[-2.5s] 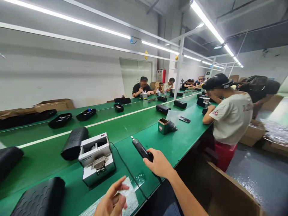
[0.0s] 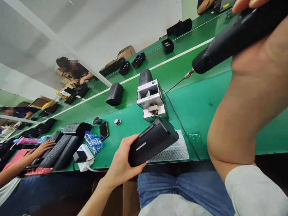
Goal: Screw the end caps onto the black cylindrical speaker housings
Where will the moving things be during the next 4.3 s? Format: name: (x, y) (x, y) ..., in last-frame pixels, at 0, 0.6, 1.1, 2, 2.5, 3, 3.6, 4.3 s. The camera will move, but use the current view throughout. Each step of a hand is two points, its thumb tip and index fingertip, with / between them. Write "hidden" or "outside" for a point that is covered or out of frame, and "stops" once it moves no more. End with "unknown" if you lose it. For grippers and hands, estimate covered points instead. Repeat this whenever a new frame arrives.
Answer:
black electric screwdriver: hidden hidden outside (192, 127) (196, 149) (126, 104) (110, 71) hidden
black cylindrical speaker housing: (152, 142) (166, 133) (160, 136) (162, 135) (157, 142) (158, 144) stops
left hand: (139, 159)/(138, 136) (149, 145)/(154, 126) (153, 144)/(156, 124) (155, 145)/(156, 125) (151, 154)/(139, 133) (153, 159)/(148, 130) (153, 162)/(150, 131) (152, 164)/(150, 133)

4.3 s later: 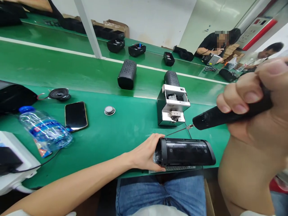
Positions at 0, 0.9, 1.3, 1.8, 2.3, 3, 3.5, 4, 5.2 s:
black electric screwdriver: hidden hidden hidden (215, 110) (212, 111) (210, 108) (214, 101) hidden (209, 160)
black cylindrical speaker housing: (185, 152) (169, 142) (182, 148) (181, 153) (182, 154) (183, 154) (178, 154) (178, 142) (177, 146)
left hand: (164, 173)/(166, 138) (163, 169)/(166, 145) (165, 174)/(166, 144) (166, 173)/(167, 141) (166, 171)/(166, 141) (166, 171)/(167, 142) (165, 167)/(167, 138) (162, 141)/(156, 120) (161, 157)/(160, 127)

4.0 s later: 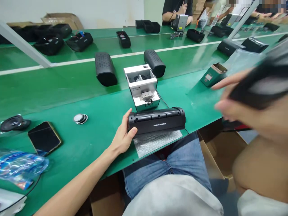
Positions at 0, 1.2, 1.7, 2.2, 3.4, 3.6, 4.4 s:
black electric screwdriver: hidden (187, 126) (209, 107) (262, 63) (160, 6) (160, 6) (169, 47)
black cylindrical speaker housing: (157, 122) (156, 126) (161, 131) stops
left hand: (137, 128)/(131, 110) (145, 142)/(135, 115) (145, 155)/(140, 119) (146, 155)/(141, 119) (146, 155)/(142, 123) (146, 155)/(143, 123) (148, 157)/(144, 124)

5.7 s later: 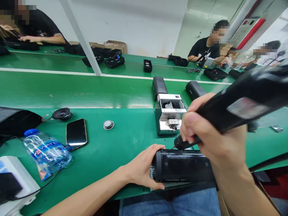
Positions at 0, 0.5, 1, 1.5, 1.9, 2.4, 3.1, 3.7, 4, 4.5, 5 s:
black electric screwdriver: (220, 113) (212, 117) (216, 112) (251, 87) (234, 82) (287, 111) outside outside outside outside outside
right hand: (184, 114)/(190, 114) (181, 119)/(188, 120) (185, 117)/(192, 118) (213, 79)/(219, 89) (205, 80)/(209, 89) (269, 95)/(285, 93) (263, 103)/(278, 103) (280, 99)/outside (272, 97)/(282, 98) outside (286, 79)/outside

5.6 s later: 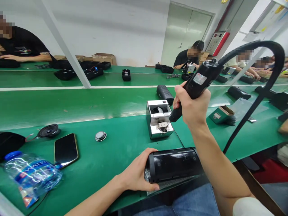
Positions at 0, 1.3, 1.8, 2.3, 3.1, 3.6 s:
black electric screwdriver: (194, 88) (239, 102) (214, 117) (218, 119) (211, 94) (191, 89)
black cylindrical speaker housing: (175, 165) (175, 165) (168, 160) (170, 161) (176, 165) (175, 164)
left hand: (159, 191)/(158, 153) (156, 188)/(158, 152) (156, 153)/(156, 148) unknown
right hand: (175, 86)/(178, 93) (207, 101)/(211, 105) (195, 117)/(201, 118) (197, 118)/(203, 122) (186, 90)/(192, 95) (175, 88)/(178, 94)

